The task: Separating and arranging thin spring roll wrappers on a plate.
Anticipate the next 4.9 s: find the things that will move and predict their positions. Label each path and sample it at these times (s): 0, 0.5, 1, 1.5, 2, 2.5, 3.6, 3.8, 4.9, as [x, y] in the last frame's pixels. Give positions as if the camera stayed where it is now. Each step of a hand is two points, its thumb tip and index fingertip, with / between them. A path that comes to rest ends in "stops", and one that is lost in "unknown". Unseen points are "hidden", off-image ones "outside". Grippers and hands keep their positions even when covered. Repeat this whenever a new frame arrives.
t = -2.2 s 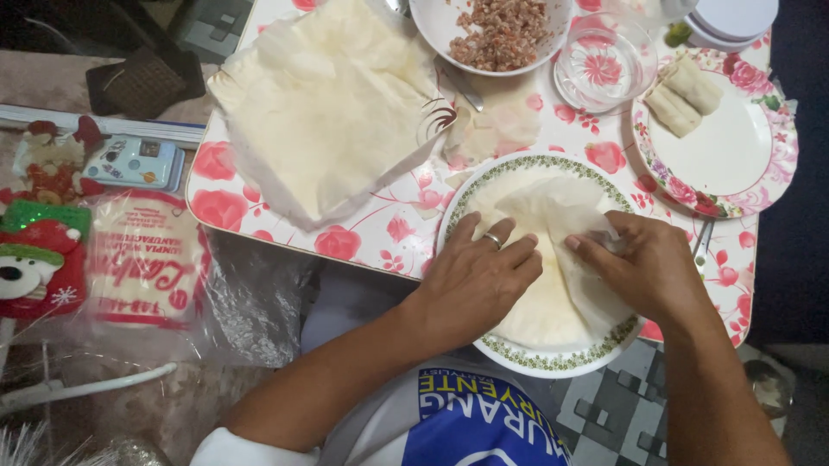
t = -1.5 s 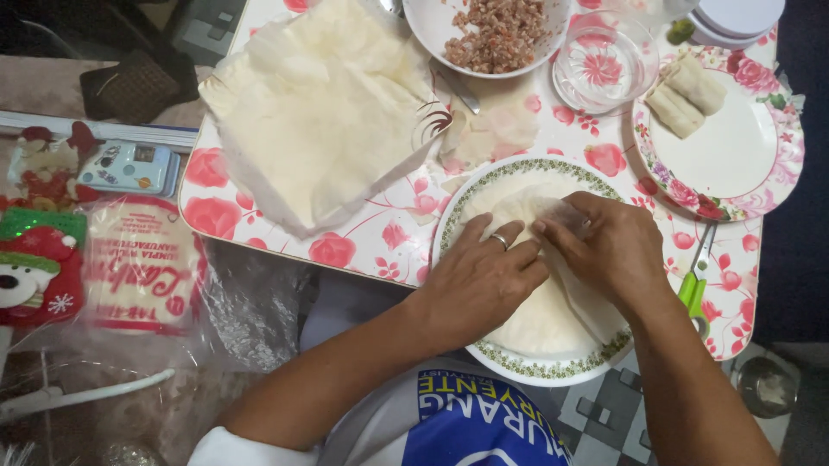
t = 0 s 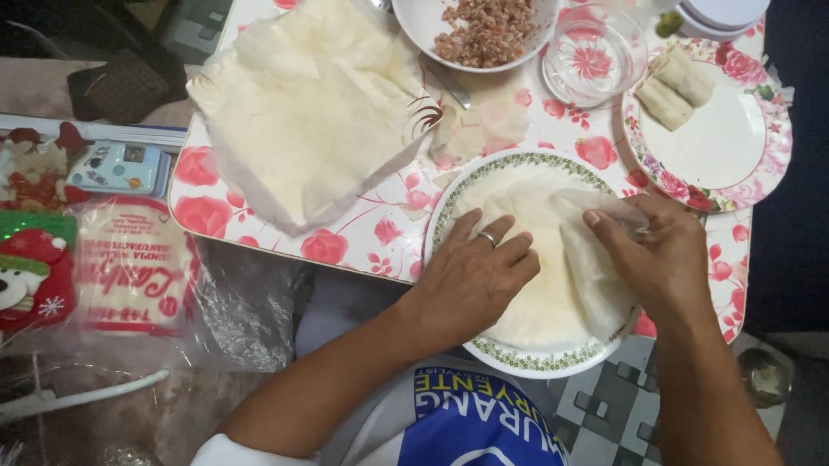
thin round spring roll wrapper with a small hole: [589, 256] [604, 259] [607, 258] [563, 253] [594, 256] [581, 185] [557, 202] [544, 191] [505, 205]
left hand: [510, 267]/[527, 261] [516, 270]/[537, 259] [515, 270]/[536, 259] [527, 283]/[558, 201] [585, 222]/[566, 218] [569, 167]/[549, 167] [581, 192]/[584, 147] [566, 150]/[561, 140] [489, 158]/[471, 179]
right hand: [591, 214]/[600, 213] [605, 218]/[612, 209] [614, 218]/[622, 199] [578, 327]/[602, 234] [657, 268]/[699, 253] [568, 260]/[578, 234] [557, 240]/[575, 233] [558, 242]/[574, 213] [558, 238]/[571, 204]

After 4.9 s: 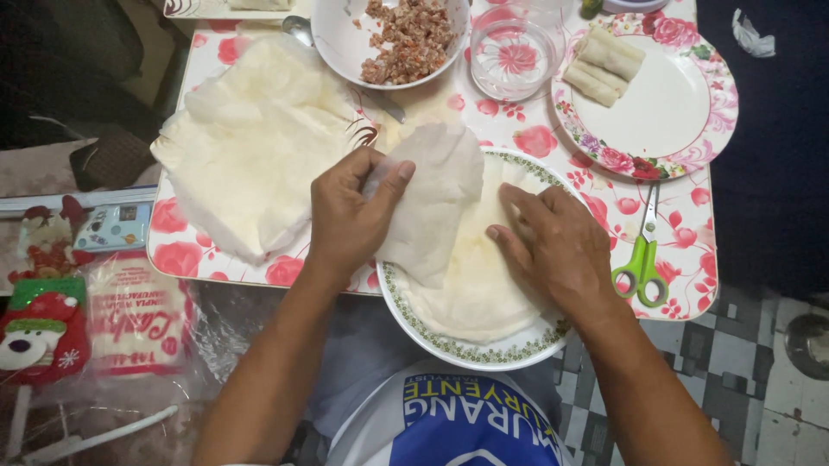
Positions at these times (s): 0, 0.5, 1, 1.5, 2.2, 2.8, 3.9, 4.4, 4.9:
thin round spring roll wrapper with a small hole: [430, 205] [427, 224] [429, 218] [428, 222] [390, 220] [449, 231] [515, 287] [499, 290] [493, 293]
left hand: [404, 163]/[394, 186] [414, 200]/[401, 215] [415, 200]/[401, 216] [412, 207]/[400, 221] [384, 208]/[375, 221] [491, 273]/[465, 271] [440, 252]/[432, 217] [451, 263]/[442, 221] [438, 266]/[441, 255]
right hand: [497, 228]/[506, 193] [468, 207]/[472, 194] [469, 206]/[481, 206] [465, 207]/[464, 204] [460, 218]/[456, 195] [528, 232]/[464, 203] [595, 256]/[501, 234] [601, 261]/[510, 230] [585, 268]/[487, 250]

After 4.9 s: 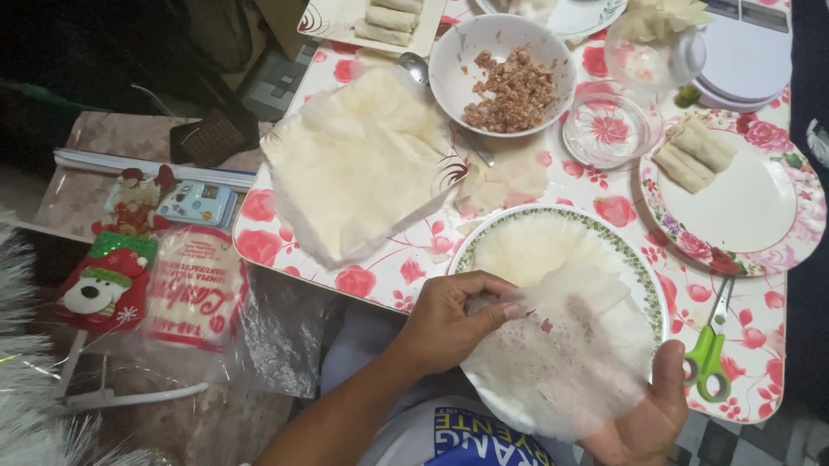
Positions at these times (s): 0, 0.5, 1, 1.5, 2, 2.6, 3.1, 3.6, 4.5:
thin round spring roll wrapper with a small hole: [560, 347] [503, 276] [395, 194] stops
left hand: [517, 309]/[519, 299] [464, 244]/[464, 232] [366, 160]/[366, 152] [365, 148]/[364, 143] [352, 146]/[352, 141] [342, 152]/[345, 144] [342, 156]/[345, 145] [368, 186]/[369, 167] [340, 232]/[331, 213]
right hand: [681, 347]/[574, 305] [663, 350]/[566, 308] [639, 353]/[550, 303] [616, 353]/[548, 305] [592, 360]/[545, 302] [574, 357]/[539, 306] [570, 361]/[539, 306] [561, 358]/[538, 304] [564, 365]/[537, 313]

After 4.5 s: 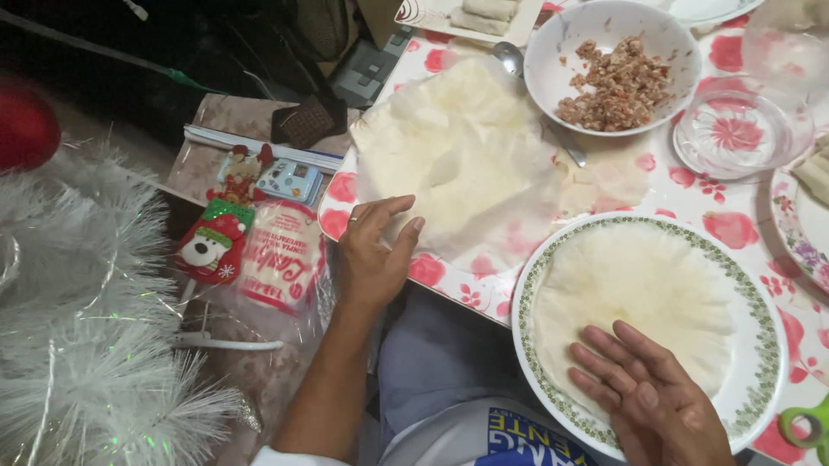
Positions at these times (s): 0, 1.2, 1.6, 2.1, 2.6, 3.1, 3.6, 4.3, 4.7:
left hand: [416, 221]/[410, 201] [522, 353]/[530, 324] [544, 363]/[549, 339] [537, 356]/[544, 333] [543, 361]/[546, 334] [539, 356]/[543, 327] [416, 206]/[406, 183] [411, 193]/[395, 164] [438, 168]/[438, 147]
right hand: [642, 391]/[615, 330] [620, 379]/[607, 325] [596, 405]/[608, 360] [674, 403]/[718, 360] [701, 397]/[731, 368] [690, 410]/[724, 381] [686, 402]/[719, 376] stops

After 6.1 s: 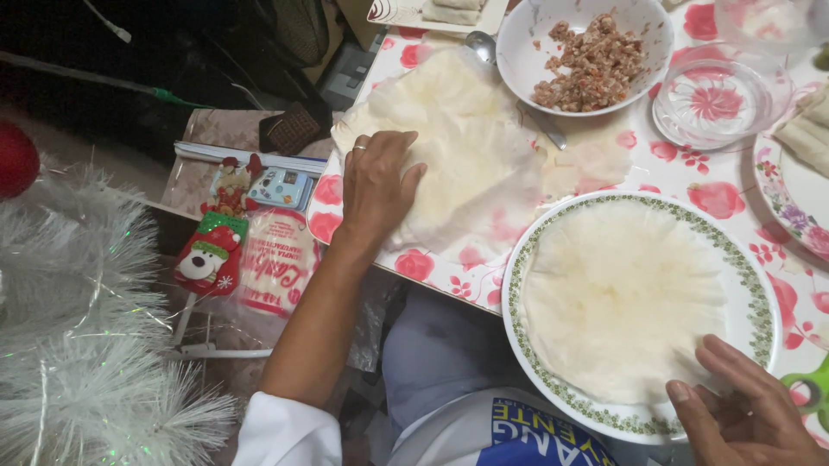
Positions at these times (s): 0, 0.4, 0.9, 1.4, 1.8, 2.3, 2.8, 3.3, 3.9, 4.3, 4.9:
thin round spring roll wrapper: [623, 302] [623, 302] [623, 302] [623, 302] [625, 285] [634, 269] [645, 308] [636, 316] [632, 319] [634, 314] [632, 304]
left hand: [418, 168]/[413, 136] [422, 167]/[424, 150] [540, 311]/[537, 271] [617, 398]/[639, 355] [633, 366]/[646, 351] [633, 330]/[655, 321] [667, 417]/[671, 419] [648, 407]/[652, 392] [653, 394]/[664, 372] [655, 398]/[664, 371] [657, 338]/[622, 355]
right hand: [679, 383]/[705, 351] [678, 382]/[704, 349] [692, 385]/[712, 359] [703, 375]/[735, 358] [695, 371]/[724, 349] [706, 389]/[732, 360] [697, 427]/[736, 395] [664, 431]/[715, 410] [646, 429]/[675, 403] [661, 423]/[707, 386] [666, 369]/[673, 357]

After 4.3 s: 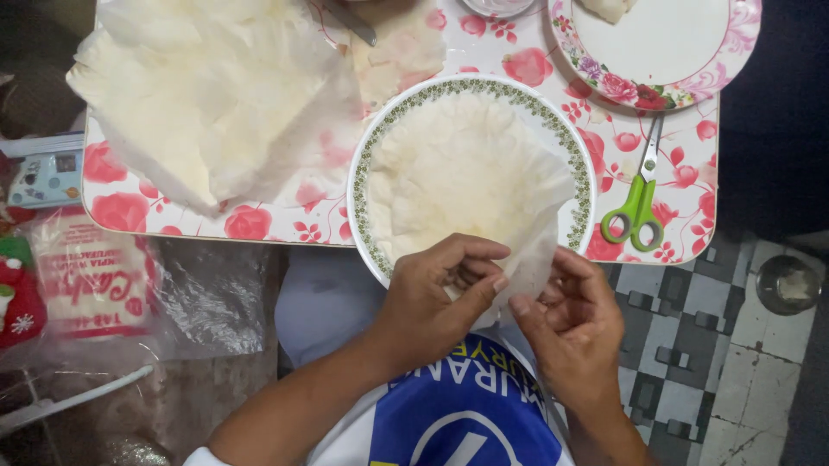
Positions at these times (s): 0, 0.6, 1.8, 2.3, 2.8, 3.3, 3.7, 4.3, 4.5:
thin round spring roll wrapper: [482, 207] [466, 199] [474, 206] [462, 209] [474, 209] [473, 225] [474, 233] [472, 237] [466, 241]
left hand: [502, 281]/[507, 253] [480, 224]/[455, 253] [461, 219]/[434, 248] [462, 202]/[453, 213] [455, 204]/[430, 235] [461, 234]/[438, 250] [454, 230]/[425, 256] [463, 257]/[445, 265] [470, 261]/[441, 265]
right hand: [517, 300]/[550, 252] [500, 251]/[504, 237] [510, 211]/[516, 215] [494, 231]/[498, 234] [523, 219]/[529, 227] [494, 228]/[502, 233] [511, 222]/[517, 229] [501, 226]/[509, 210] [482, 225]/[487, 225]

